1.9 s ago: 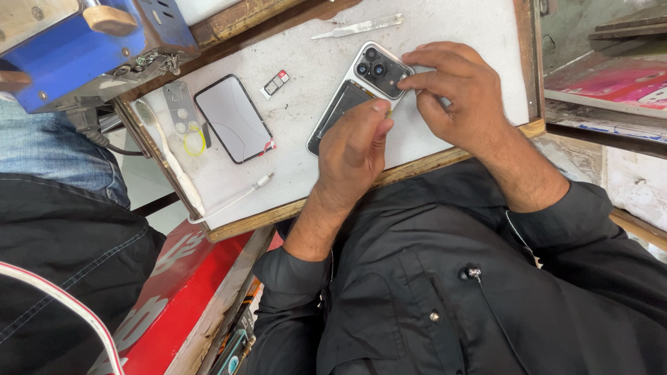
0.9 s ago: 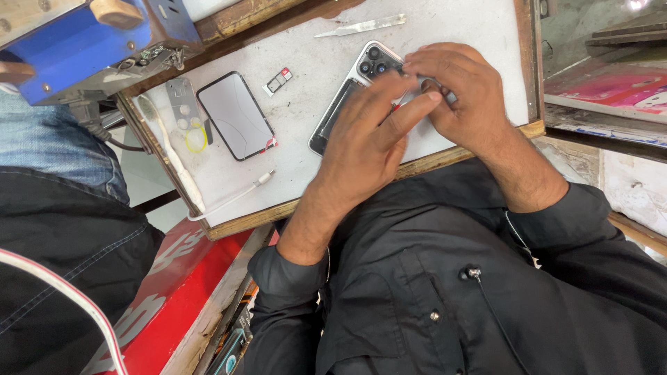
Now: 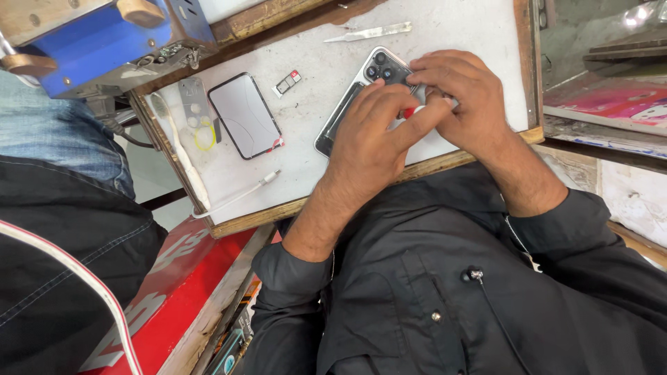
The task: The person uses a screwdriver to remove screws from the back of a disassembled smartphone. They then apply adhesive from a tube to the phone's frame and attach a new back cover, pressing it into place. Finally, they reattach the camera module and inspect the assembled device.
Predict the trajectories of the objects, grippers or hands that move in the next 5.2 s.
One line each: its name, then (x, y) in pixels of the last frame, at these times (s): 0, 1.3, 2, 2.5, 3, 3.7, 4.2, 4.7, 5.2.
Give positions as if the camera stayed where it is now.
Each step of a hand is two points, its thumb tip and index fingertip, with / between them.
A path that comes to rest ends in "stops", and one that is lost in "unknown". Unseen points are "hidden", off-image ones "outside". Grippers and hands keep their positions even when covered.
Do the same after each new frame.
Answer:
red precision screwdriver: (416, 110) (349, 161) (338, 182) (359, 193) (360, 195) (267, 136) (268, 127) (269, 141) (297, 117)
left hand: (418, 117)/(451, 100) (353, 162)/(345, 148) (349, 183)/(337, 172) (374, 189)/(367, 181) (382, 199)/(371, 193) (287, 129)/(240, 121) (285, 116)/(234, 106) (291, 132)/(222, 129) (320, 111)/(260, 98)
right hand: (432, 93)/(415, 78) (415, 93)/(417, 75) (395, 135)/(387, 113) (389, 156)/(380, 121) (390, 156)/(376, 116) (414, 112)/(409, 81) (416, 103)/(413, 75) (422, 92)/(417, 69) (421, 90)/(412, 68)

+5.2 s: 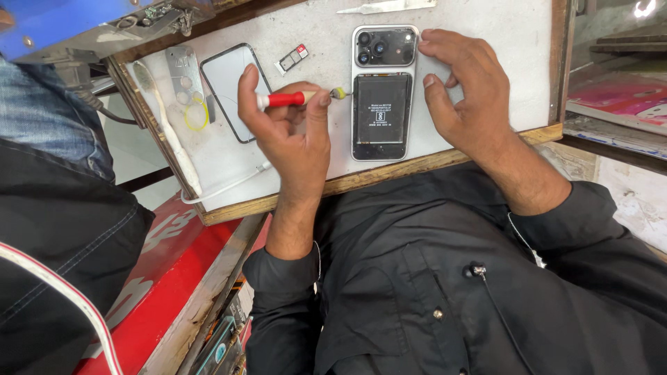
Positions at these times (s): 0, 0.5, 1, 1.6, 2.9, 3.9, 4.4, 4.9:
red precision screwdriver: (298, 98) (294, 55) (296, 40) (299, 43) (296, 40) (307, 44) (332, 48) hidden
left hand: (323, 92)/(258, 74) (321, 48)/(248, 23) (322, 34)/(248, 4) (322, 37)/(253, 14) (313, 34)/(251, 10) (335, 39)/(267, 11) (361, 39)/(319, 13) (358, 57)/(371, 13)

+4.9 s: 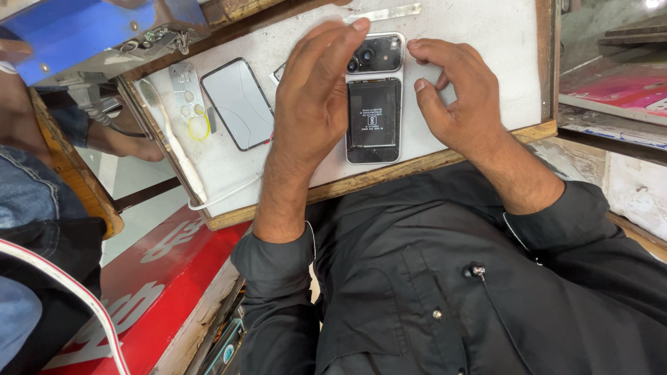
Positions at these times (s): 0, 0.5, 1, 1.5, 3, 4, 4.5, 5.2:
red precision screwdriver: hidden hidden hidden hidden hidden (258, 106) (261, 102) (361, 101)
left hand: (350, 65)/(357, 24) (349, 59)/(367, 14) (353, 56)/(372, 6) (352, 56)/(368, 6) (360, 55)/(374, 15) (277, 100)/(221, 88) (277, 100)/(218, 82) (377, 105)/(330, 76)
right hand: (423, 82)/(417, 50) (426, 80)/(419, 47) (424, 79)/(418, 47) (426, 79)/(419, 44) (428, 79)/(422, 46) (431, 79)/(424, 49) (427, 79)/(420, 49) (395, 107)/(399, 84)

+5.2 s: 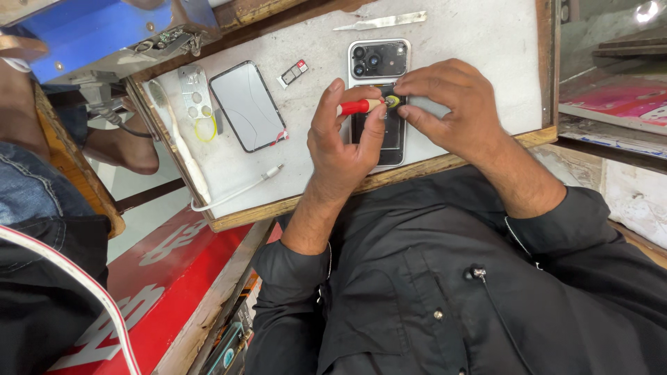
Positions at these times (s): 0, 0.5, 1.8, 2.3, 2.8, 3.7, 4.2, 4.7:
red precision screwdriver: (366, 105) (373, 109) (395, 107) (391, 104) (390, 83) (387, 45) hidden hidden
left hand: (381, 109)/(337, 80) (389, 112)/(353, 82) (414, 108)/(388, 87) (408, 101)/(382, 79) (416, 103)/(402, 89) (406, 48)/(383, 3) (409, 45)/(437, 9) (416, 53)/(446, 6)
right hand: (398, 111)/(402, 89) (400, 110)/(406, 104) (411, 105)/(416, 96) (409, 103)/(415, 96) (412, 102)/(418, 95) (423, 85)/(436, 45) (425, 84)/(436, 43) (426, 80)/(435, 39)

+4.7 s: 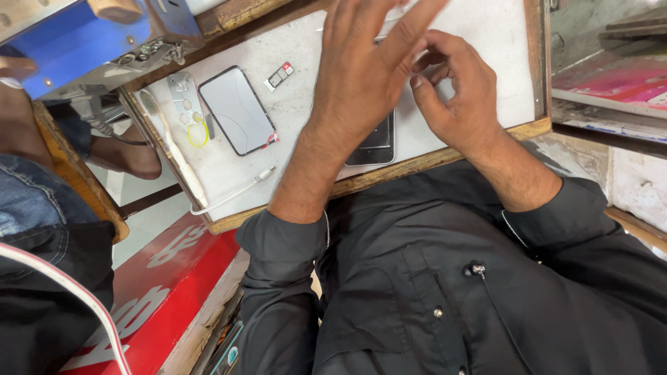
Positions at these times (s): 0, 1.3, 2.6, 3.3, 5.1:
left hand: (405, 48)/(428, 1) (410, 34)/outside (420, 46)/(449, 5) (400, 38)/outside (377, 184)/(375, 173)
right hand: (418, 74)/(425, 33) (423, 73)/(422, 48) (431, 73)/(428, 52) (432, 65)/(430, 43) outside

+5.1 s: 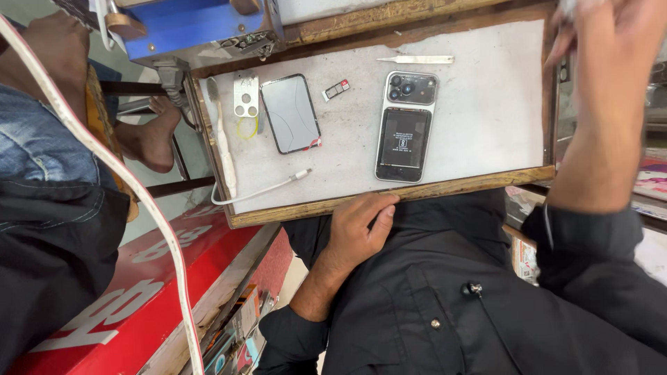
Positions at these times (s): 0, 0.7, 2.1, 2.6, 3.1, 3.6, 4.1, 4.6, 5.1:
adhesive tube: (566, 12) (369, 193) (274, 191) (366, 192) (340, 168) (388, 145) (390, 150) (391, 158) (389, 167)
black tube cap: hidden hidden (321, 167) (420, 167) (496, 86) (477, 96) stops
left hand: (392, 205)/(393, 194) (368, 209)/(350, 193) (261, 213)/(262, 188) (358, 208)/(342, 185) (336, 181)/(319, 165) (383, 159)/(370, 142) (383, 164)/(374, 148) (383, 169)/(376, 153) (381, 180)/(374, 165)
right hand: (575, 25)/(576, 17) (410, 161)/(398, 162) (379, 157)/(370, 151) (414, 171)/(410, 170) (485, 91)/(502, 79) (466, 100)/(478, 93) stops

